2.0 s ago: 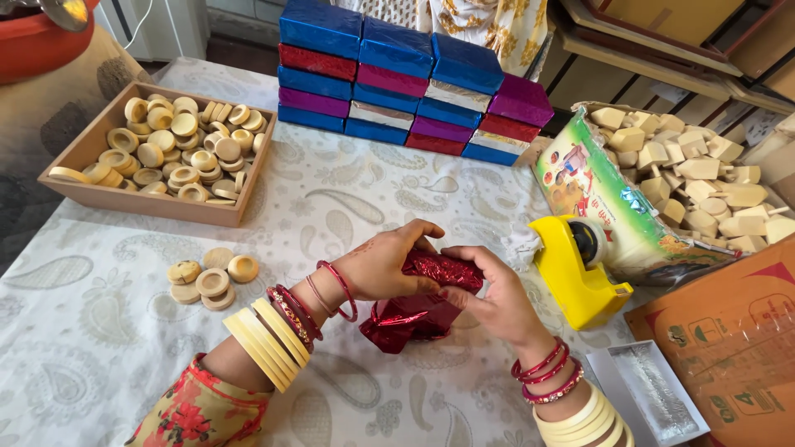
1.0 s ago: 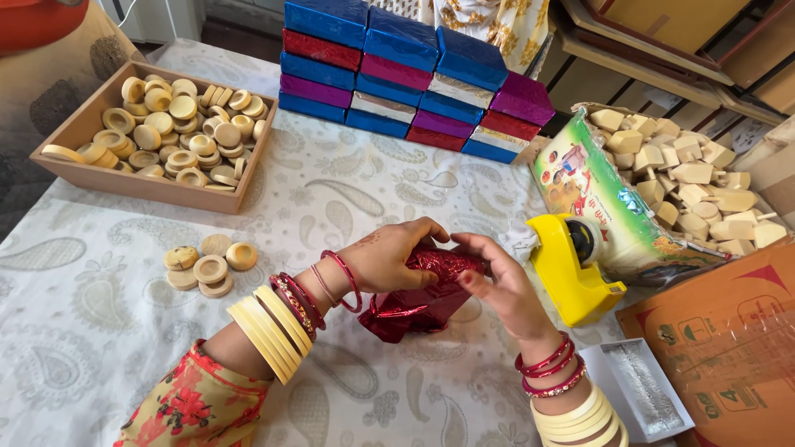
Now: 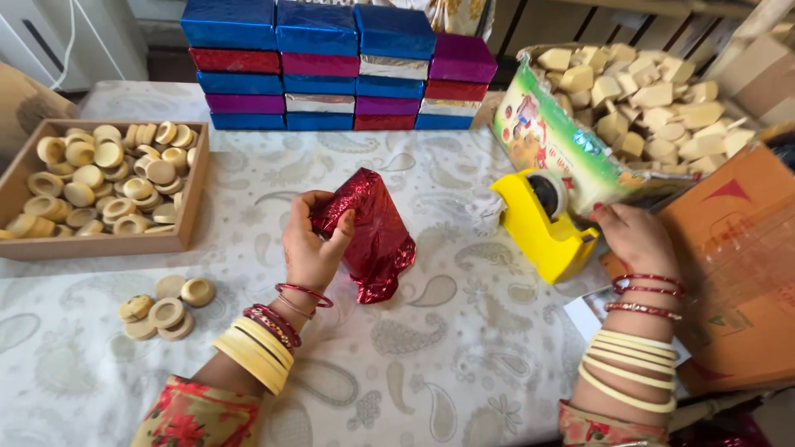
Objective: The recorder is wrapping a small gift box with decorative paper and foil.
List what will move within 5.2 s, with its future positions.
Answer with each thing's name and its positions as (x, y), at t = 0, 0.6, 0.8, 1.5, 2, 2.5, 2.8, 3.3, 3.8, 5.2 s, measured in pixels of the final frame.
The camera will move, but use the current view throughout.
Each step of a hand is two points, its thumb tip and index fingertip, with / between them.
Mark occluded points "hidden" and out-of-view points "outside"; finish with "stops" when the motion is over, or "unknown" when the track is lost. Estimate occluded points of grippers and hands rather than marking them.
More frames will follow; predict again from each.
small box wrapped in red foil: (369, 233) (366, 226) (367, 226) (371, 230) (378, 229) (381, 231) (389, 242) (430, 255) (412, 243) (420, 271)
left hand: (351, 213)/(327, 197) (343, 213)/(322, 203) (341, 213)/(317, 200) (362, 226)/(330, 206) (381, 241)/(352, 220) (384, 246)/(355, 223) (373, 245)/(342, 226) (425, 282)/(406, 219) (381, 254)/(365, 218) (364, 287)/(390, 265)
right hand: (600, 206)/(602, 214) (581, 210)/(585, 207) (587, 226)/(603, 205) (592, 225)/(612, 202) (402, 240)/(415, 201) (400, 233)/(440, 181) (404, 269)/(407, 203) (440, 277)/(441, 217) (442, 234)/(432, 187) (428, 268)/(414, 231)

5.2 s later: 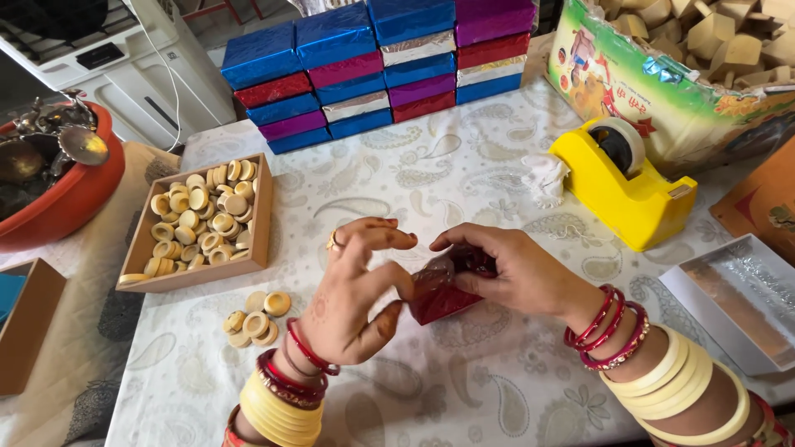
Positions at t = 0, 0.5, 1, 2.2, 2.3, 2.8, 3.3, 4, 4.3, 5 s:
small box wrapped in red foil: (447, 286) (448, 275) (443, 273) (446, 266) (447, 267) (452, 275) (451, 273) (452, 272) stops
left hand: (385, 314)/(403, 291) (450, 282)/(430, 248) (438, 275)/(419, 257) (409, 274)/(416, 224) (417, 274)/(419, 225) (420, 264)/(425, 249) (425, 296)/(431, 265) (419, 290)/(423, 278) (417, 295)/(424, 281) (432, 282)/(427, 244)
right hand: (456, 282)/(436, 245) (469, 278)/(448, 227) (473, 269)/(444, 246) (460, 261)/(453, 252) (460, 261)/(453, 251) (460, 259)/(450, 246) (463, 257)/(459, 251) (459, 245)/(446, 231) (454, 278)/(440, 245) (453, 277)/(440, 229)

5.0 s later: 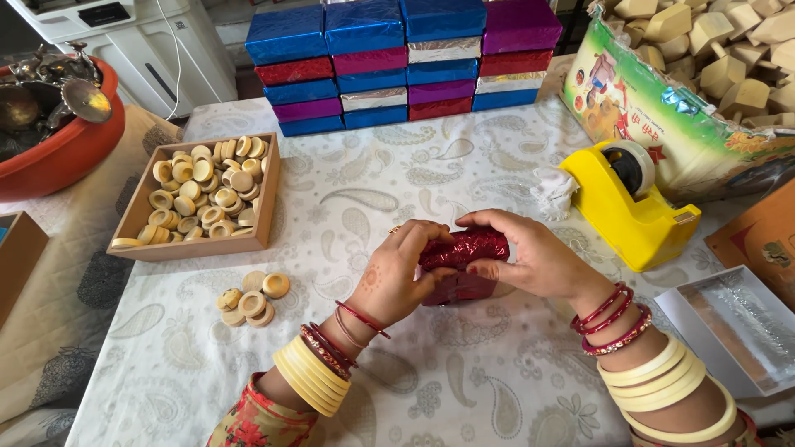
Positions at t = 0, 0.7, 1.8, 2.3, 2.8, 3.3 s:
small box wrapped in red foil: (462, 263) (458, 257) (437, 248) stops
left hand: (446, 275)/(447, 237) (460, 291)/(433, 217) (382, 236)/(379, 212) (395, 236)/(382, 207) (369, 231)/(372, 205) (384, 237)/(381, 207)
right hand: (469, 272)/(460, 224) (472, 276)/(463, 215) (498, 205)/(470, 197) (491, 220)/(474, 205) (512, 208)/(484, 192) (487, 213)/(487, 194)

